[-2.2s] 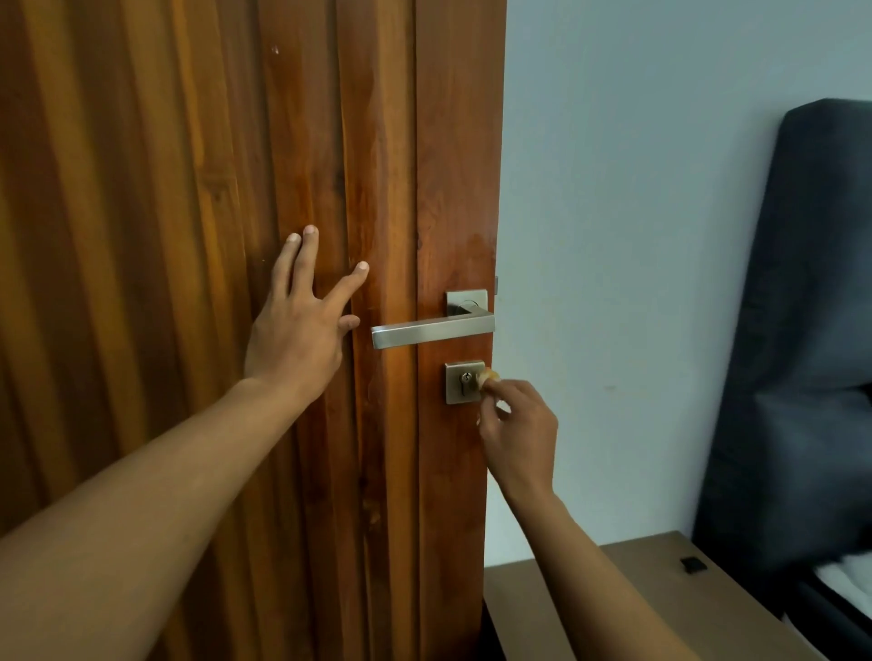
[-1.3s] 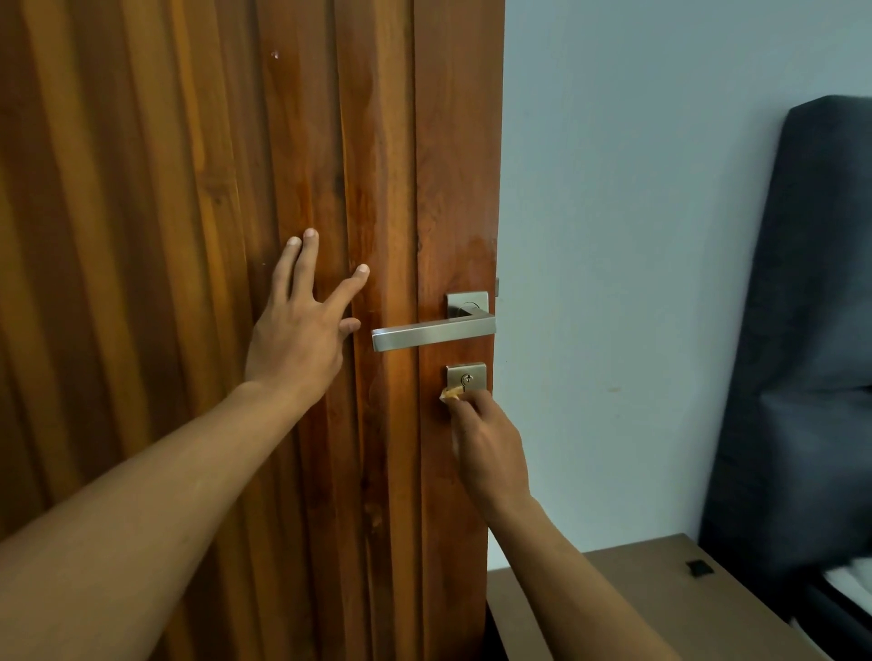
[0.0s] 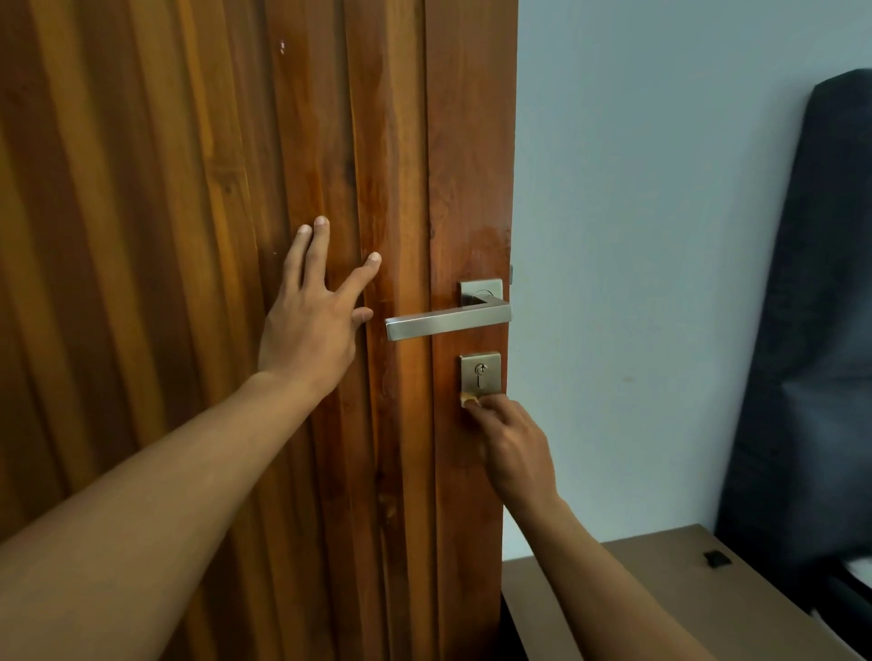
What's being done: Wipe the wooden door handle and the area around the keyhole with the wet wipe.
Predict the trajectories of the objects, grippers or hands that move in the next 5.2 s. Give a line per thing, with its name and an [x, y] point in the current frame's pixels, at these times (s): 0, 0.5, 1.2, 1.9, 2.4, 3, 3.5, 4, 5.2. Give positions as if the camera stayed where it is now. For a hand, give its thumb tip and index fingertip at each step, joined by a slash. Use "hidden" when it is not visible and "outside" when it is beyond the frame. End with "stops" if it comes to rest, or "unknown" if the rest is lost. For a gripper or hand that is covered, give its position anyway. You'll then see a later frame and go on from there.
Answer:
crumpled stained wet wipe: [469, 399] [449, 439] [484, 461] [502, 336] [473, 350] [503, 392] [468, 365] [484, 342] [459, 390]
right hand: [482, 436]/[473, 403] [449, 466]/[448, 441] [486, 484]/[484, 464] [505, 349]/[497, 339] [472, 376]/[471, 357] [508, 412]/[498, 398] [477, 401]/[467, 374] [481, 364]/[483, 354] [468, 437]/[460, 408]

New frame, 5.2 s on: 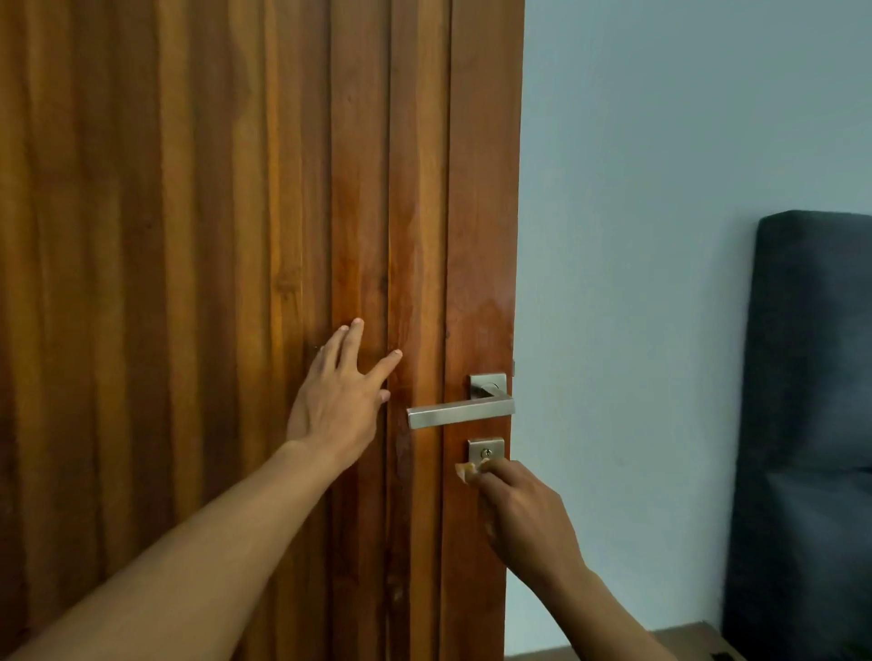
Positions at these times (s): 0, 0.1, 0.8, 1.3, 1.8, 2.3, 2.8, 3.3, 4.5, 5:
crumpled stained wet wipe: [466, 472] [463, 465] [397, 178] [393, 185] [389, 256] [394, 220] [394, 210] [388, 211] [389, 263] [386, 361]
left hand: [384, 383]/[396, 340] [382, 372]/[392, 331] [318, 267]/[308, 210] [312, 271]/[316, 217] [317, 302]/[319, 219] [314, 285]/[321, 221] [318, 282]/[321, 218] [319, 281]/[319, 221] stops
right hand: [473, 517]/[467, 489] [469, 502]/[461, 481] [404, 196]/[394, 183] [398, 202]/[392, 193] [396, 278]/[388, 262] [407, 227]/[392, 222] [393, 224]/[394, 222] [396, 223]/[388, 218] [390, 272]/[382, 263] [395, 362]/[386, 364]

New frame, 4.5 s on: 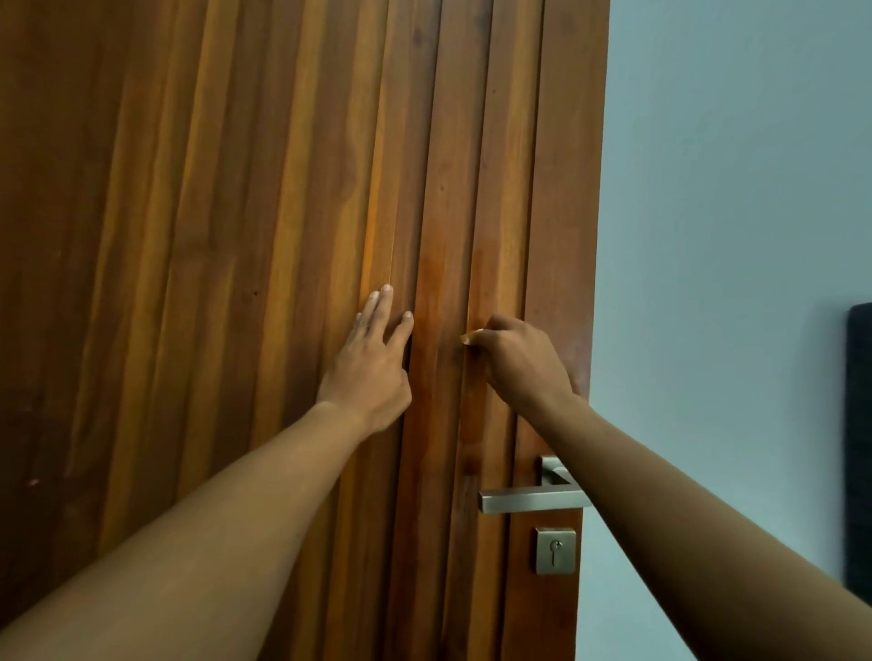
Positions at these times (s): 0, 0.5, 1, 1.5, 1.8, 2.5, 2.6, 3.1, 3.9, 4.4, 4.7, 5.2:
crumpled stained wet wipe: [470, 339] [459, 437] [464, 463] [466, 469] [482, 438] [452, 502] [443, 503] [455, 525] [460, 485] [457, 523] [452, 542] [451, 611]
left hand: [401, 356]/[409, 301] [400, 359]/[408, 302] [399, 370]/[405, 312] [382, 446]/[389, 379] [374, 477]/[371, 404] [381, 487]/[371, 413] [383, 490]/[373, 413] [389, 493]/[372, 413] stops
right hand: [471, 349]/[462, 339] [469, 440]/[458, 440] [472, 453]/[460, 458] [475, 461]/[459, 466] [502, 453]/[480, 442] [462, 533]/[468, 505] [450, 536]/[459, 500] [452, 559]/[463, 516] [442, 529]/[458, 475] [466, 570]/[462, 518] [469, 590]/[459, 531] outside/[454, 612]

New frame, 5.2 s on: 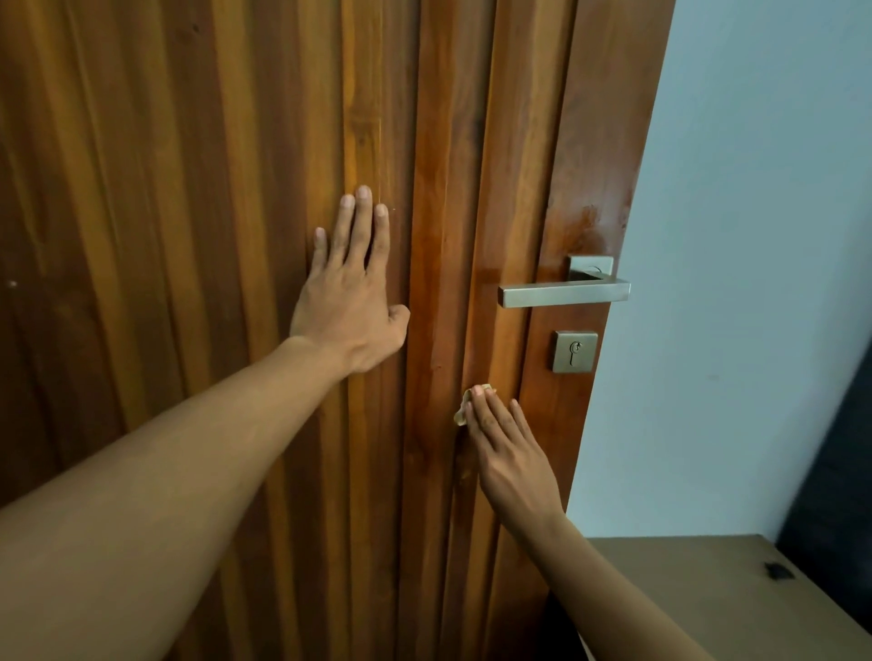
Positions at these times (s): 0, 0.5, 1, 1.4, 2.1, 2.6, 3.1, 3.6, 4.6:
crumpled stained wet wipe: [467, 405] [464, 417] [472, 363] [459, 384] [466, 440] [446, 71] outside [415, 83] [409, 286]
left hand: [403, 298]/[376, 205] [404, 300]/[375, 205] [404, 298]/[375, 204] [402, 298]/[375, 204] [391, 269]/[381, 192] [369, 116]/[369, 15] [364, 127]/[364, 13] [353, 125]/[364, 8] [355, 126]/[364, 16]
right hand: [480, 463]/[470, 405] [471, 447]/[471, 409] [479, 381]/[481, 356] [467, 410]/[467, 373] [464, 497]/[457, 451] [465, 77]/[453, 63] outside [425, 109]/[417, 77] [414, 299]/[404, 271]

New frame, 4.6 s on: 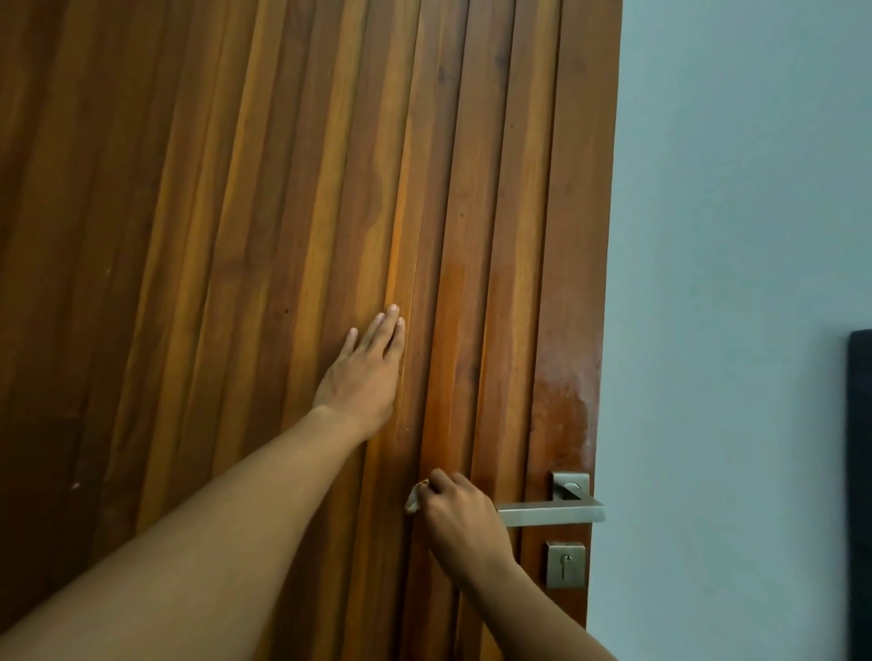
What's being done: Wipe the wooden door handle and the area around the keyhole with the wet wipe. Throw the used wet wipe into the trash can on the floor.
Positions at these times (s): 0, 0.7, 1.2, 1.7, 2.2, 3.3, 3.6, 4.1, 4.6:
crumpled stained wet wipe: [416, 497] [427, 368] [407, 491] [406, 585] [417, 522] outside [401, 594] outside [411, 636]
left hand: [385, 371]/[400, 309] [379, 369]/[398, 306] [367, 496]/[377, 432] [365, 520]/[372, 459] [366, 521]/[373, 460] [362, 524]/[374, 461] [360, 527]/[374, 462] [354, 561]/[370, 489] [383, 622]/[385, 590]
right hand: [420, 511]/[412, 483] [431, 368]/[435, 364] [417, 505]/[413, 483] [411, 611]/[409, 570] [431, 517]/[428, 501] outside [421, 591]/[418, 575] outside [431, 629]/[420, 622]

